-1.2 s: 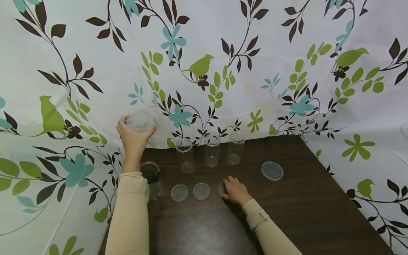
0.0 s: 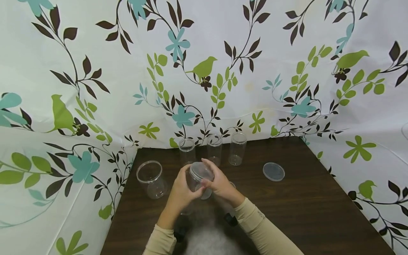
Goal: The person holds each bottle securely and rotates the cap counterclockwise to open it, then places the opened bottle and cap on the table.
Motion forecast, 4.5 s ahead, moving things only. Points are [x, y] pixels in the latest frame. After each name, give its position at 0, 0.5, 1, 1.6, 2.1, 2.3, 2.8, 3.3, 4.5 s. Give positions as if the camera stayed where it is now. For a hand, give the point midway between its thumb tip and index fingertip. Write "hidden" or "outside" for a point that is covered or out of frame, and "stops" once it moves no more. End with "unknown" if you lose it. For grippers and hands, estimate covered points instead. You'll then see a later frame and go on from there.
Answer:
tall clear plastic jar: [195, 188] [199, 184] [199, 186] [198, 188] [200, 181] [201, 182] [199, 185] [197, 188] [198, 188]
round clear plastic lid: [201, 172] [206, 169] [206, 169] [205, 171] [208, 164] [208, 165] [208, 167] [205, 170] [206, 171]
left hand: [196, 178] [196, 185] [198, 188] [200, 191] [200, 188] [200, 188] [200, 194] stops
right hand: [200, 169] [202, 167] [201, 167] [200, 169] [204, 160] [202, 162] [202, 164] [203, 168] [201, 170]

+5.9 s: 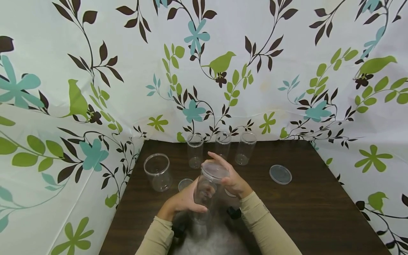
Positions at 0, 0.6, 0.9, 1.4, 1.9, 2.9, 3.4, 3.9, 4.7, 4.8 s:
left hand: [207, 192] [203, 184] [203, 187] [206, 191] [202, 183] [202, 186] [203, 184] [206, 190] [200, 185] [200, 186]

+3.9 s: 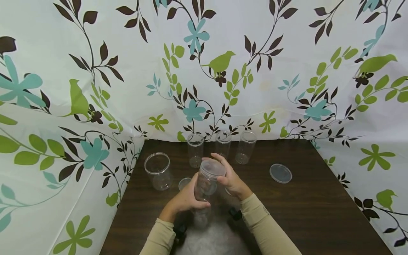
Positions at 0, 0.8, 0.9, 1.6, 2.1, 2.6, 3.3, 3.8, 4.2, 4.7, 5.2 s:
tall clear plastic jar: [205, 186] [203, 182] [203, 182] [201, 184] [201, 181] [203, 185] [198, 181] [201, 184] stops
round clear plastic lid: [213, 169] [209, 166] [209, 166] [206, 166] [207, 165] [209, 169] [203, 164] [206, 169] stops
left hand: [206, 189] [200, 183] [200, 184] [200, 185] [198, 182] [203, 189] [195, 182] [200, 187] [199, 186] [196, 184] [199, 187]
right hand: [212, 166] [208, 165] [207, 165] [211, 165] [206, 165] [208, 167] [206, 166] [204, 168] [208, 165] stops

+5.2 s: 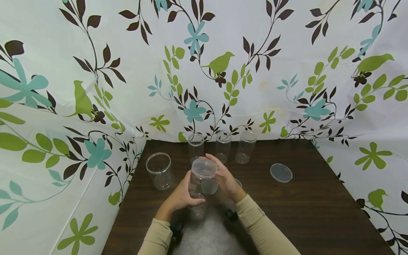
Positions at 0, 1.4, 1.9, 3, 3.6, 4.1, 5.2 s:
tall clear plastic jar: [200, 184] [200, 185] [198, 182] [193, 179] [189, 171] [185, 151] [168, 131]
round clear plastic lid: [204, 167] [204, 167] [202, 165] [236, 156] [251, 179] [253, 183] [254, 182]
left hand: [199, 186] [199, 189] [195, 184] [189, 177] [186, 169] [180, 150] [161, 124]
right hand: [209, 164] [208, 166] [205, 166] [240, 153] [248, 179] [251, 185] [251, 183]

